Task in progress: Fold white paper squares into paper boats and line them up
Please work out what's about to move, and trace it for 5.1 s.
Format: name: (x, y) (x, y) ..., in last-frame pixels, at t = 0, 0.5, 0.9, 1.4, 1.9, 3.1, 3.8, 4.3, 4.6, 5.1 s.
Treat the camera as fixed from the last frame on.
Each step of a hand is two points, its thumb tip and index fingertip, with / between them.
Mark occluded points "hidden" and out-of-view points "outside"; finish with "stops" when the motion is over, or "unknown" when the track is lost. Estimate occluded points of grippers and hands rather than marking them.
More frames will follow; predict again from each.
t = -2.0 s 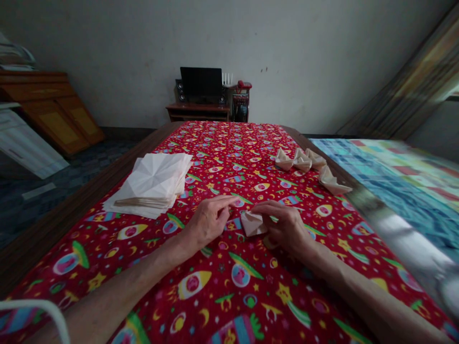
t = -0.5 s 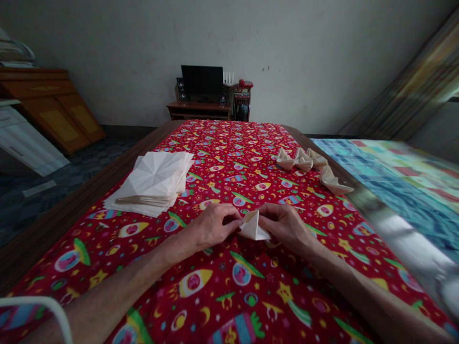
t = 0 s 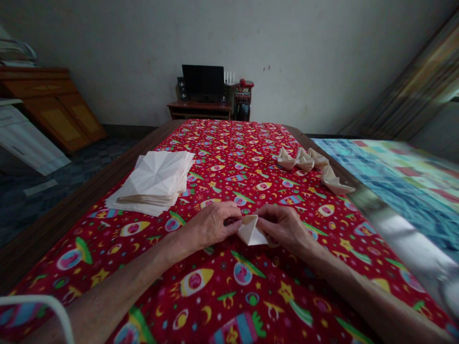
white paper folded into a boat: (252, 231) (255, 212) (253, 218) (254, 218) (254, 222) (252, 218) (251, 219) (252, 215) stops
left hand: (244, 223)/(238, 228) (238, 204)/(242, 199) (247, 220)/(251, 217) (239, 231)/(256, 219) (251, 241)/(257, 218) (241, 210)/(241, 213) (249, 207)/(249, 209) (250, 225)/(253, 210) (253, 223)/(253, 221) (247, 212)/(244, 216)
right hand: (254, 221)/(252, 224) (265, 209)/(264, 209) (265, 219)/(258, 217) (269, 232)/(255, 222) (270, 229)/(252, 213) (267, 233)/(258, 232) (250, 206)/(251, 213) (254, 202)/(255, 210) (263, 212)/(259, 213) (261, 213)/(262, 217)

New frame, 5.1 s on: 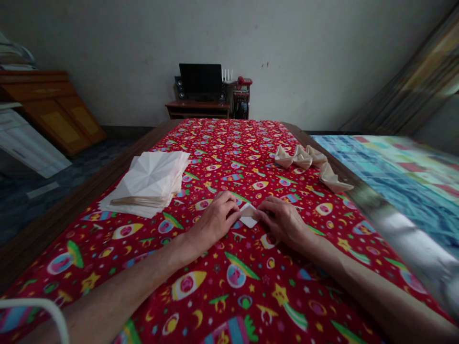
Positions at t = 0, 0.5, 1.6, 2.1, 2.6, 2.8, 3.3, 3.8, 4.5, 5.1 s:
white paper folded into a boat: (248, 215) (249, 215) (249, 208) (244, 215) (240, 218) (240, 218) (240, 218) (240, 218) (238, 217) (239, 222)
left hand: (242, 212)/(239, 216) (245, 211)/(236, 215) (242, 209)/(244, 209) (243, 217)/(239, 218) (234, 215)/(233, 218) (235, 213)/(234, 217) (238, 211)/(228, 216) (239, 212)/(228, 214) (234, 203)/(229, 210) (238, 211)/(236, 209)
right hand: (256, 213)/(257, 217) (252, 212)/(261, 217) (247, 216)/(253, 224) (250, 219)/(249, 215) (250, 219)/(251, 224) (248, 216)/(250, 221) (243, 214)/(252, 219) (243, 213)/(251, 215) (248, 218)/(253, 222) (251, 219)/(252, 223)

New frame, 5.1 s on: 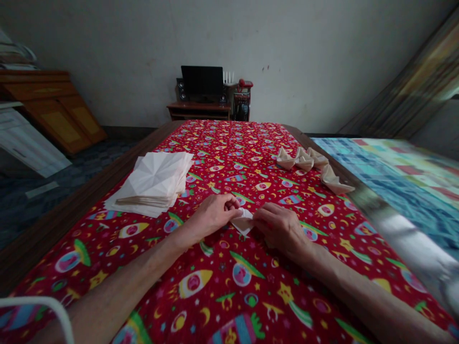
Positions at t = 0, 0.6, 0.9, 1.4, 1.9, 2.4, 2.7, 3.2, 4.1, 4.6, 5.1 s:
white paper folded into a boat: (243, 222) (248, 222) (248, 219) (248, 205) (244, 206) (248, 207) (249, 207) (247, 208) stops
left hand: (242, 211)/(240, 210) (248, 209)/(247, 212) (249, 208)/(251, 208) (235, 198)/(234, 200) (223, 200)/(224, 204) (235, 213)/(255, 209) (225, 221)/(251, 208) (222, 222)/(247, 210) (226, 203)/(231, 194) (231, 205)/(237, 200) (229, 202)/(238, 203)
right hand: (255, 219)/(256, 223) (253, 213)/(252, 210) (253, 210)/(252, 216) (266, 199)/(263, 202) (267, 201)/(266, 207) (266, 203)/(266, 208) (266, 204)/(264, 203) (256, 240)/(249, 213) (263, 217)/(258, 208) (261, 214)/(258, 216) (258, 211)/(255, 210)

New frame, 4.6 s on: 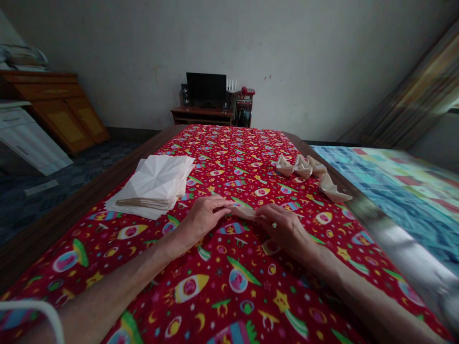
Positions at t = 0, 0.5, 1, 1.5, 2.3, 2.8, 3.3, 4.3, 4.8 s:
white paper folded into a boat: (244, 212) (243, 212) (245, 217) (246, 217) (244, 210) (241, 221) (249, 231) (250, 227) (244, 217)
left hand: (230, 210)/(236, 205) (228, 207)/(236, 208) (231, 210)/(239, 208) (233, 211)/(242, 210) (249, 216)/(246, 207) (235, 216)/(237, 216) (241, 221)/(246, 220) (249, 219)/(253, 207) (248, 217)/(253, 210)
right hand: (259, 220)/(256, 222) (257, 217)/(253, 215) (257, 219)/(256, 218) (255, 217)/(254, 219) (251, 218)/(249, 223) (251, 220)/(249, 232) (249, 224)/(245, 227) (252, 227)/(245, 225) (255, 219)/(250, 224)

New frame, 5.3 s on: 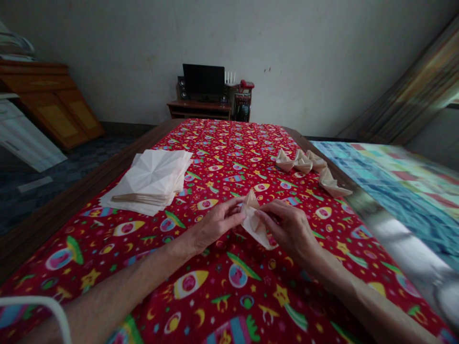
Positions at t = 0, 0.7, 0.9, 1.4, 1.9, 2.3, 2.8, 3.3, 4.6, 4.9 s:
white paper folded into a boat: (253, 218) (327, 183) (341, 177) (333, 181) stops
left hand: (251, 214)/(255, 201) (245, 219)/(252, 213) (244, 218)/(252, 215) (243, 219)/(253, 217) (243, 220)/(252, 218) (242, 220)/(252, 218) (242, 220)/(252, 218) (240, 222)/(251, 220) (166, 191)/(163, 183) (167, 194)/(164, 185)

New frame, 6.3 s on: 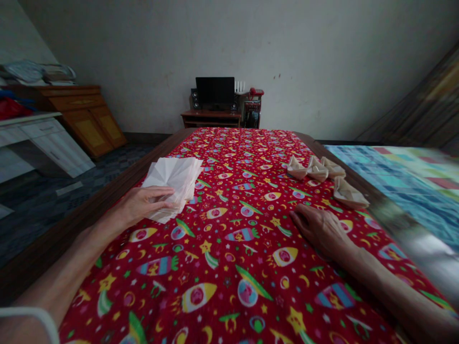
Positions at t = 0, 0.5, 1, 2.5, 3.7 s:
creased white paper square: (167, 183) (167, 183) (167, 183) hidden (258, 225)
right hand: (291, 214)/(301, 223) (291, 215)/(300, 223) (292, 215)/(300, 222) (292, 214)/(301, 223) (284, 242)/(265, 232)

